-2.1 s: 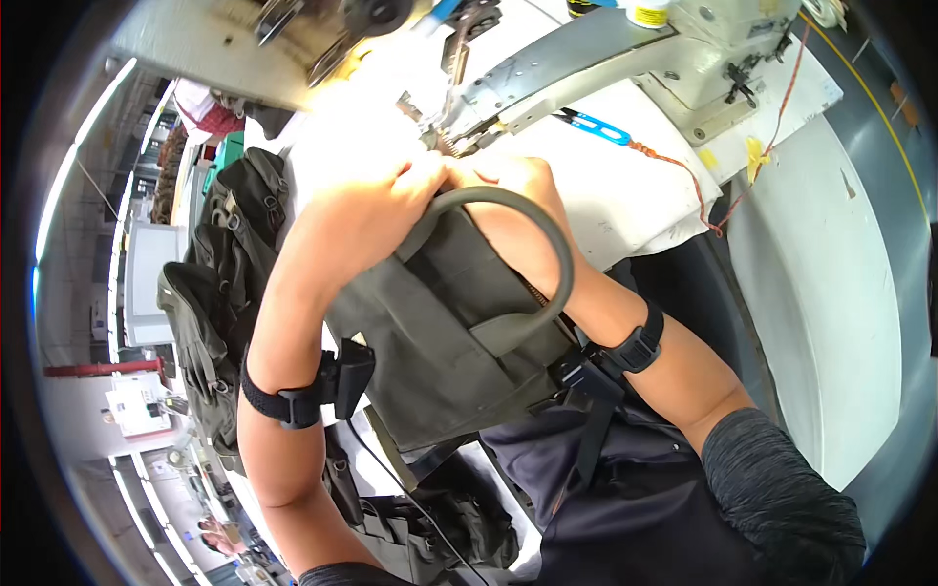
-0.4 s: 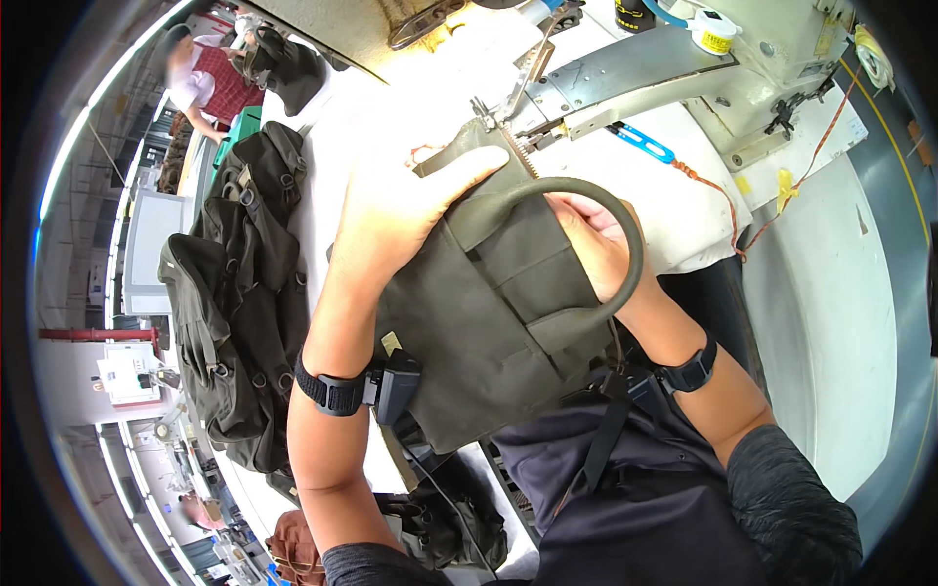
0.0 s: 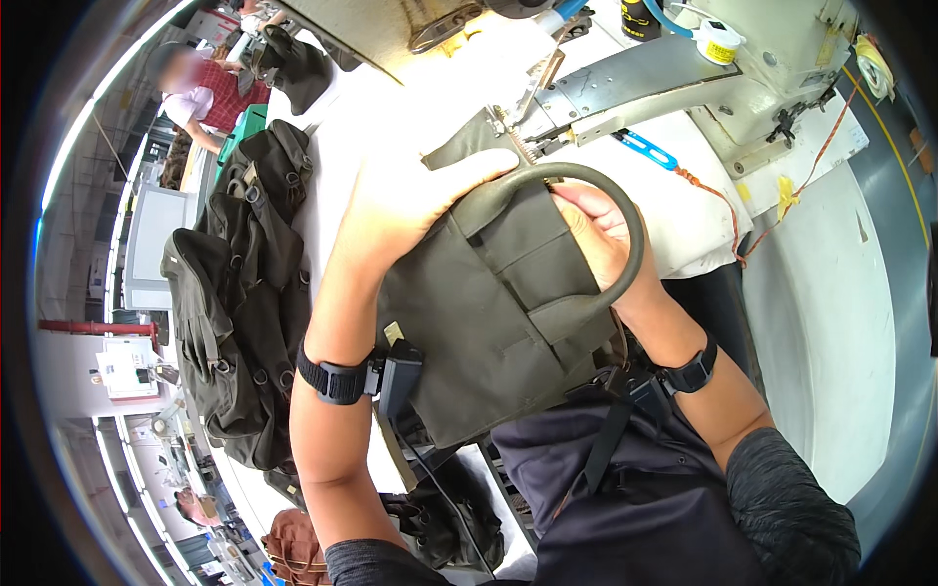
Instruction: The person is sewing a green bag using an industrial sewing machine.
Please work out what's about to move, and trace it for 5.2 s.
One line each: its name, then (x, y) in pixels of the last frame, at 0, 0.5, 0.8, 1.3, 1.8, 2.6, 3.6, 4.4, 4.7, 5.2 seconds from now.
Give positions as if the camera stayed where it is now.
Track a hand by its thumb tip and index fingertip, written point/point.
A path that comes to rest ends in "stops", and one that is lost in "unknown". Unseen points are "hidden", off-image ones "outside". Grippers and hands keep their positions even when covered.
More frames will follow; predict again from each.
olive green zippered bag: (488, 293) (503, 285) (505, 276) (503, 326) (500, 316) (508, 317) (488, 289) (474, 281) (454, 291) (527, 325)
left hand: (504, 166)/(482, 85) (471, 103)/(482, 73) (480, 97)/(485, 86) (454, 235)/(436, 211) (576, 351)/(582, 350) (585, 344)/(596, 348) (593, 368)/(603, 360) (611, 365)/(626, 349) (616, 263)/(631, 219) (485, 283)/(470, 260)
right hand: (552, 202)/(535, 193) (597, 209)/(584, 224) (630, 247)/(612, 244) (618, 310)/(622, 307) (620, 313)/(620, 337) (613, 317)/(610, 346) (612, 321)/(622, 351) (613, 300)/(613, 328) (604, 296)/(592, 308) (609, 298)/(601, 320)

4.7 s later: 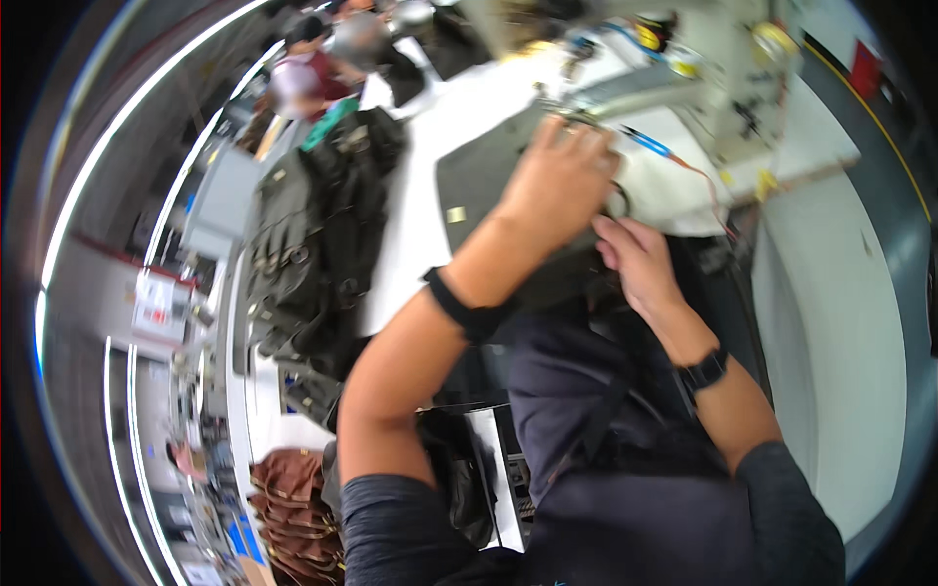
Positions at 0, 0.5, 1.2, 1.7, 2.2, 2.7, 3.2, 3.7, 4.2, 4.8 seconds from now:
olive green zippered bag: (498, 198) (541, 220) (545, 204) (538, 197) (528, 172) (521, 163) (513, 159) (497, 153) (490, 145) (484, 138)
left hand: (600, 187)/(609, 159) (518, 186)/(511, 171) (573, 186)/(573, 159) (571, 185)/(567, 158) (566, 186)/(567, 153) (561, 160)/(560, 130) (559, 145)/(556, 123) (562, 148)/(559, 125) (555, 144)/(557, 121) (551, 159)/(550, 129)
right hand: (598, 222)/(591, 235) (597, 211)/(592, 229) (600, 215)/(592, 231) (599, 213)/(597, 240) (602, 217)/(608, 253) (593, 192)/(595, 223) (589, 177)/(587, 204) (584, 168)/(581, 191) (572, 151)/(565, 168) (562, 131)/(554, 148)

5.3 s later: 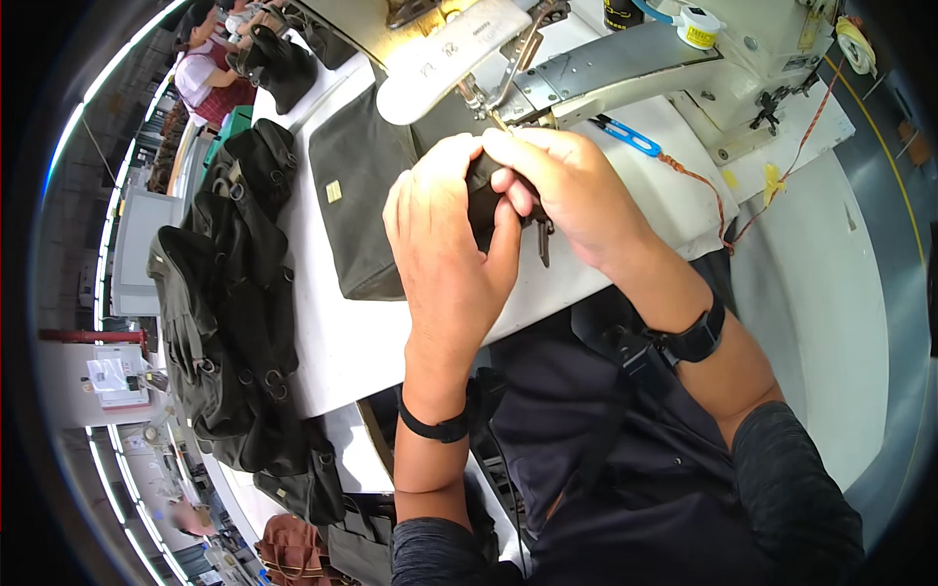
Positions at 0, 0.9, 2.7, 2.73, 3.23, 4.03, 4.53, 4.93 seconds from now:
olive green zippered bag: (388, 183) (386, 164) (374, 157) (375, 157) (420, 251) (481, 279) (489, 287) (501, 292)
left hand: (499, 202)/(479, 147) (486, 173)/(487, 162) (474, 147)/(462, 122) (477, 152)/(460, 123) (472, 332)/(427, 363) (497, 147)/(484, 144) (485, 158)/(472, 152) (491, 156)/(469, 166)
right hand: (498, 139)/(495, 176) (508, 147)/(502, 177) (505, 175)/(528, 170) (500, 185)/(524, 167) (553, 132)/(536, 113) (543, 75)/(547, 57) (542, 192)/(513, 177) (550, 182)/(517, 181)

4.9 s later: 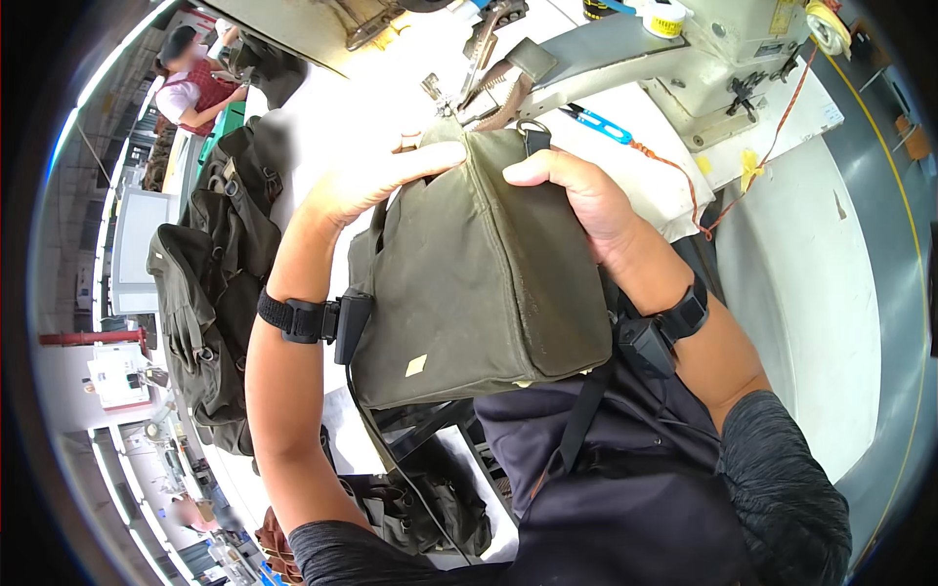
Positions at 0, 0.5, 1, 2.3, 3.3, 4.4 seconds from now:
olive green zippered bag: (472, 275) (477, 272) (476, 268) (473, 243) (475, 244) (469, 239)
left hand: (461, 150)/(443, 159) (437, 150)/(415, 160) (428, 149)/(411, 147) (459, 130)/(445, 67) (471, 131)/(474, 60) (433, 142)/(438, 102)
right hand: (513, 172)/(484, 172) (495, 157)/(464, 178) (513, 162)/(486, 169) (512, 77)/(501, 66) (485, 108)/(485, 92) (516, 95)/(520, 77)

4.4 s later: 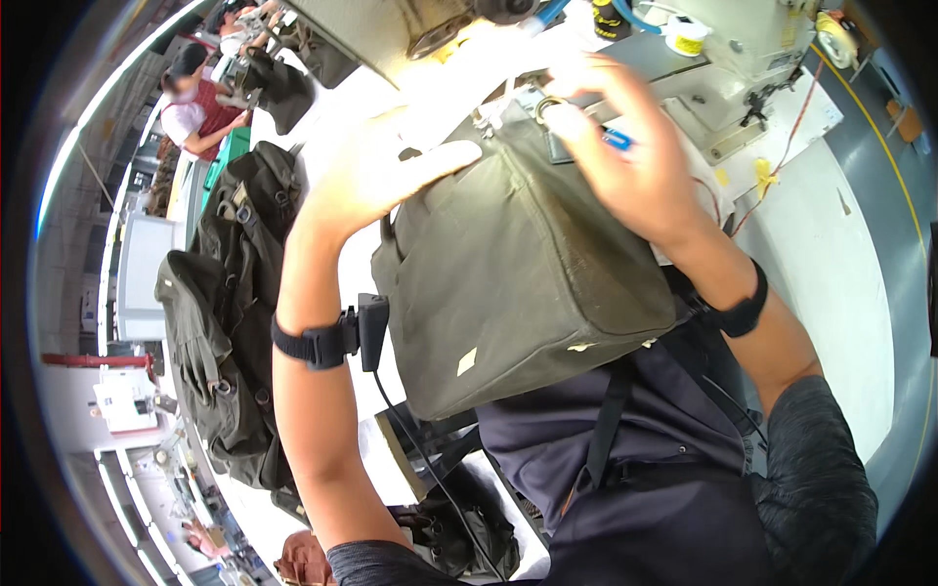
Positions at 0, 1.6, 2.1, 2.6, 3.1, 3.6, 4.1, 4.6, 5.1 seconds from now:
olive green zippered bag: (513, 264) (409, 202) (423, 204) (445, 198) (414, 200) (406, 213) (407, 200) (411, 226) (414, 212)
left hand: (470, 165)/(473, 123) (471, 205)/(465, 164) (496, 172)/(472, 162) (491, 143)/(468, 155) (483, 186)/(481, 161) (502, 190)/(498, 162) (502, 178)/(482, 153) (533, 162)/(509, 137) (506, 180)/(488, 162)
right hand: (557, 116)/(558, 98) (520, 222)/(529, 223) (532, 220)/(536, 228) (529, 224)/(534, 226) (509, 226)/(497, 182) (537, 206)/(510, 172) (532, 188)/(508, 169) (544, 186)/(526, 176) (531, 204)/(510, 199)

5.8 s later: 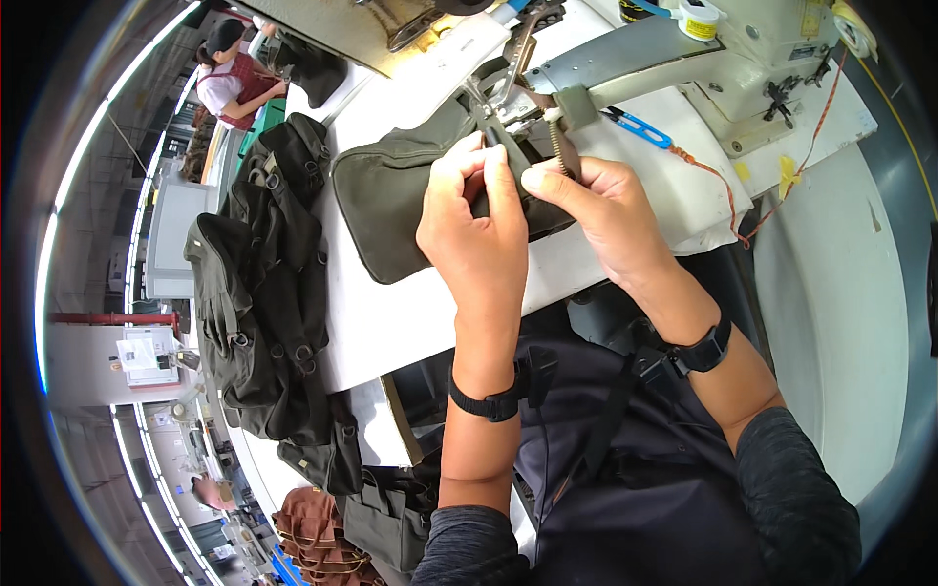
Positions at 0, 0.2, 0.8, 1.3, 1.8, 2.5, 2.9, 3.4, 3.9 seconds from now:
olive green zippered bag: (432, 183) (430, 182) (420, 163) (425, 156) (413, 147) (408, 132) (410, 133) (409, 145) (399, 143)
left hand: (501, 158)/(488, 152) (498, 156)/(484, 149) (475, 119)/(467, 116) (515, 192)/(494, 146) (506, 194)/(498, 139) (493, 185)/(501, 130) (472, 189)/(493, 131) (489, 187)/(502, 123) (486, 198)/(500, 132)
right hand: (533, 175)/(523, 185) (532, 169)/(529, 182) (512, 136)/(515, 150) (532, 158)/(516, 142) (527, 134)/(520, 147) (534, 110)/(538, 130) (534, 84)/(508, 84) (535, 123)/(525, 109) (540, 122)/(521, 108)

